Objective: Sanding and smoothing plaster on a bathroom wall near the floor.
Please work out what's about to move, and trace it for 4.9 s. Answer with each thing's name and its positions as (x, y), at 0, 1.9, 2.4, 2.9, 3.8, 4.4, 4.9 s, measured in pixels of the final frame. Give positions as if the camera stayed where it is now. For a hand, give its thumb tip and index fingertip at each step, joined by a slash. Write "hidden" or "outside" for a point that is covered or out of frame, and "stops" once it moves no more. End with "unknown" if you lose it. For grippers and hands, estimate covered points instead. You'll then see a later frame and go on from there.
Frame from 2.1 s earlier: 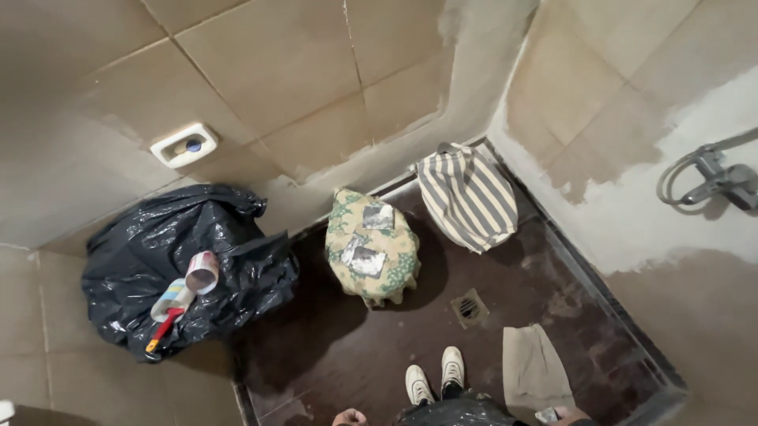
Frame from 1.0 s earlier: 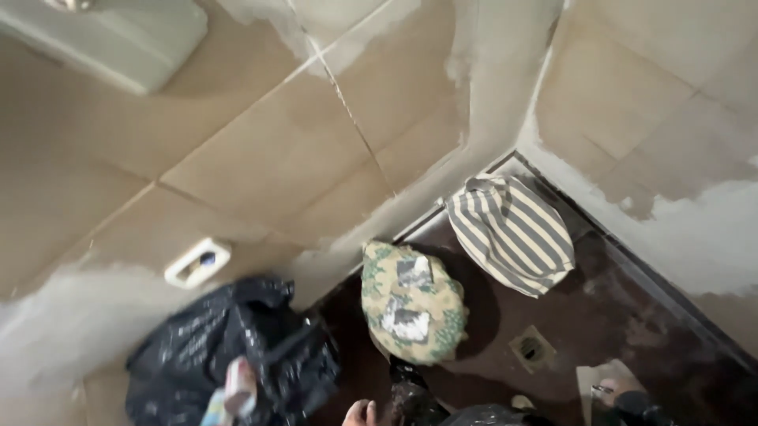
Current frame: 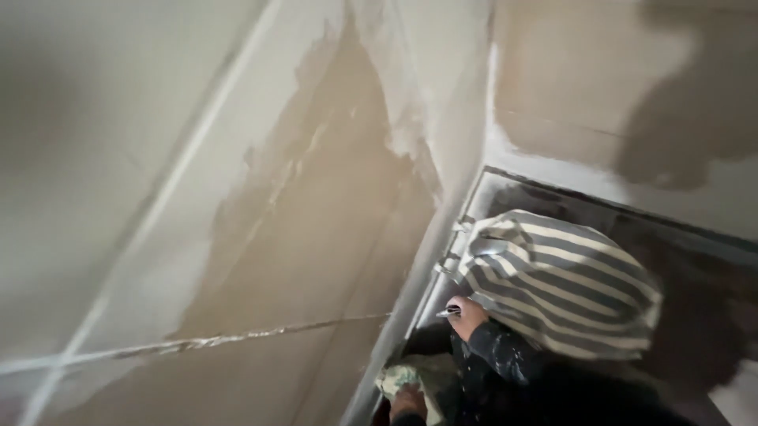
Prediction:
flat gray sanding pad: (448, 312) (390, 343) (414, 321) (401, 318) (404, 330) (376, 318) (377, 320)
left hand: (424, 389)/(414, 388) (392, 367)/(393, 367) (408, 329)/(403, 328) (395, 318)/(387, 324) (401, 334)/(399, 338) (373, 310)/(377, 321) (374, 311)/(381, 324)
right hand: (448, 315)/(447, 306) (400, 319)/(402, 320) (419, 312)/(424, 308) (405, 312)/(414, 301) (395, 322)/(392, 318) (379, 323)/(376, 317) (387, 314)/(382, 316)

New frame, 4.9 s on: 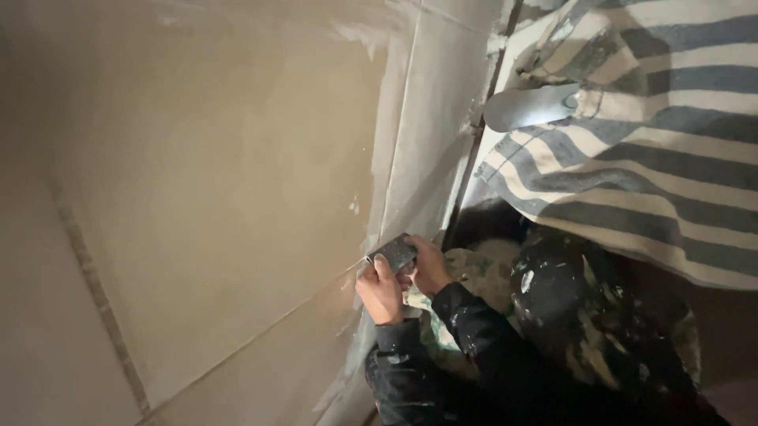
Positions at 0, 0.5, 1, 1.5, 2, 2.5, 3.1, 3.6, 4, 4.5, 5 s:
flat gray sanding pad: (393, 253) (396, 256) (400, 255) (402, 255) (404, 253) (404, 251) (407, 254) (410, 251) (415, 248) (420, 250) (424, 250)
left hand: (378, 254)/(394, 263) (382, 254)/(392, 262) (386, 254)/(400, 267) (388, 252)/(396, 262) (392, 251)/(403, 265) (392, 250)/(400, 261) (395, 247)/(400, 259) (401, 247)/(406, 257) (406, 244)/(412, 257) (411, 245)/(417, 254) (417, 248)/(418, 255)
right hand: (411, 235)/(405, 238) (407, 239)/(402, 243) (405, 251)/(397, 248) (412, 244)/(402, 247) (410, 244)/(401, 248) (411, 238)/(406, 243) (415, 245)/(410, 241) (418, 237)/(412, 241) (415, 253)/(412, 238) (426, 239)/(423, 247) (426, 239)/(419, 243)

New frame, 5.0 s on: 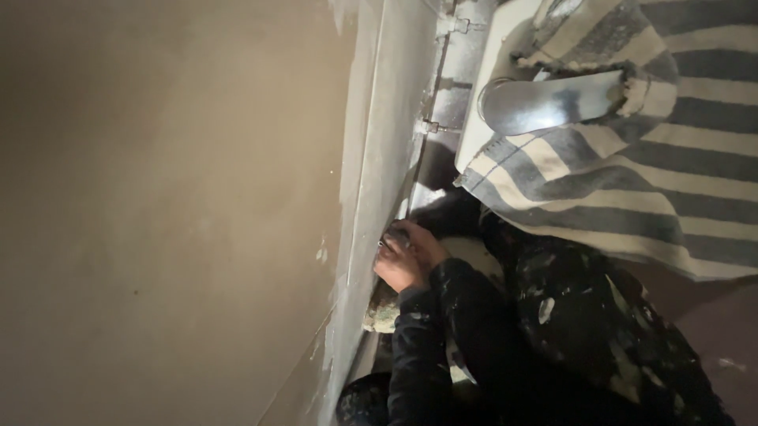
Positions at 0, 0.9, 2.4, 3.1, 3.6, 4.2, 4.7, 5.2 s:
flat gray sanding pad: (396, 237) (401, 241) (397, 249) (390, 253) (382, 257) (369, 269) (368, 269) (370, 295)
left hand: (392, 237)/(392, 244) (397, 244)/(393, 246) (390, 246)/(386, 244) (380, 254)/(390, 258) (374, 263)/(375, 260) (356, 278)/(366, 274) (358, 275)/(360, 271) (358, 310)/(373, 319)
right hand: (395, 224)/(388, 228) (403, 236)/(397, 235) (400, 234)/(391, 238) (394, 265)/(386, 239) (386, 234)/(375, 239) (375, 244)/(366, 249) (374, 258)/(370, 254) (375, 265)/(367, 267)

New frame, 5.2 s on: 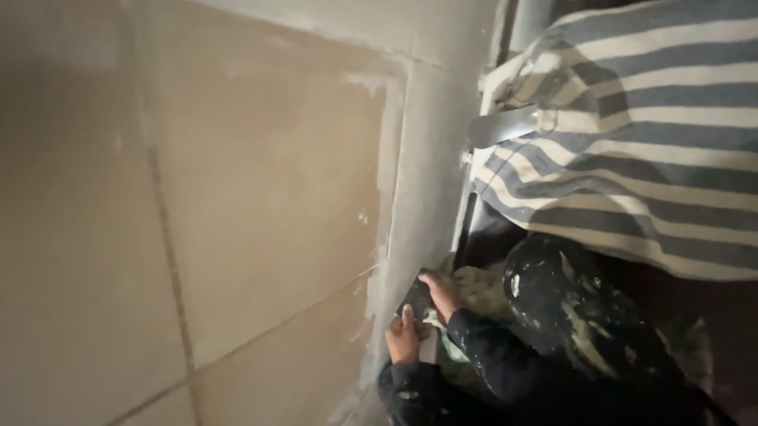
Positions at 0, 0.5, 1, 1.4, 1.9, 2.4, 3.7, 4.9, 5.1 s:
flat gray sanding pad: (416, 298) (458, 249) (444, 255) (431, 305) (432, 328) (428, 347) (418, 342) (467, 248) (470, 256)
left hand: (403, 305)/(416, 319) (430, 331)/(423, 326) (429, 341)/(426, 336) (427, 343)/(422, 335) (416, 333)/(428, 317) (414, 362)/(414, 347) (422, 356)/(420, 343) (467, 255)/(466, 256) (476, 271)/(475, 265)
right hand: (423, 274)/(417, 277) (457, 245)/(463, 240) (443, 249)/(450, 238) (438, 302)/(436, 290) (438, 360)/(434, 350) (440, 367)/(431, 345) (434, 357)/(423, 333) (474, 240)/(472, 243) (474, 239)/(472, 240)

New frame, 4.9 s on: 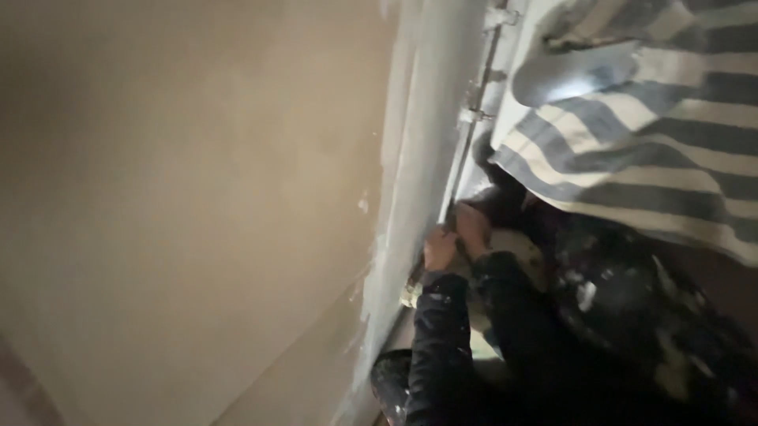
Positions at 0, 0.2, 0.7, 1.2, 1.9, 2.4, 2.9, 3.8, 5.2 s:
flat gray sanding pad: (450, 221) (451, 228) (445, 230) (442, 228) (435, 231) (433, 236) (432, 232) (423, 231) (401, 252)
left hand: (451, 232)/(449, 231) (458, 245)/(456, 237) (445, 240)/(448, 235) (445, 232)/(444, 220) (439, 235)/(441, 226) (434, 240)/(446, 236) (443, 244)/(442, 235) (429, 243)/(435, 233) (397, 266)/(404, 260)
right hand: (458, 212)/(454, 214) (458, 211)/(454, 210) (449, 218)/(446, 215) (447, 217)/(437, 220) (441, 222)/(435, 219) (435, 232)/(434, 231) (437, 220)/(429, 218) (427, 221)/(420, 213) (415, 242)/(417, 241)

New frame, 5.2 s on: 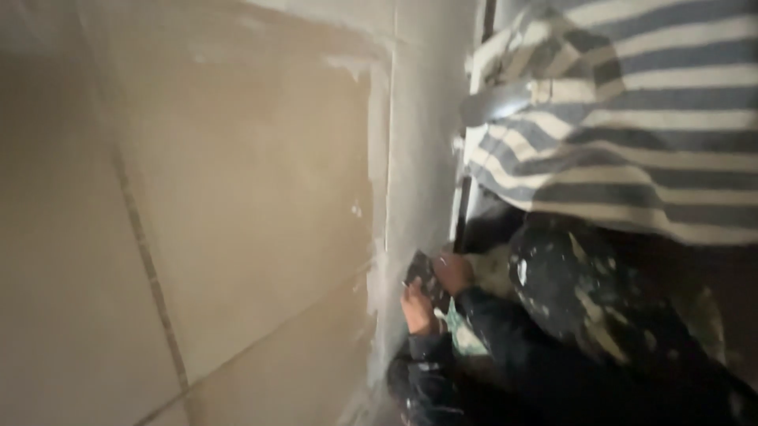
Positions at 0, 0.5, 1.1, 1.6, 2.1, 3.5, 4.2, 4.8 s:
flat gray sanding pad: (423, 277) (414, 316) (448, 363) (453, 240) (450, 231) (384, 266) (378, 267) (383, 263)
left hand: (420, 290)/(427, 284) (399, 339)/(400, 332) (433, 366)/(421, 354) (427, 341)/(425, 334) (425, 324)/(425, 320) (412, 324)/(411, 323) (406, 326)/(408, 327) (406, 327)/(408, 328)
right hand: (435, 267)/(438, 267) (425, 277)/(428, 278) (453, 368)/(450, 345) (457, 253)/(464, 247) (452, 240)/(457, 243) (362, 254)/(377, 245) (365, 260)/(378, 250) (369, 258)/(381, 246)

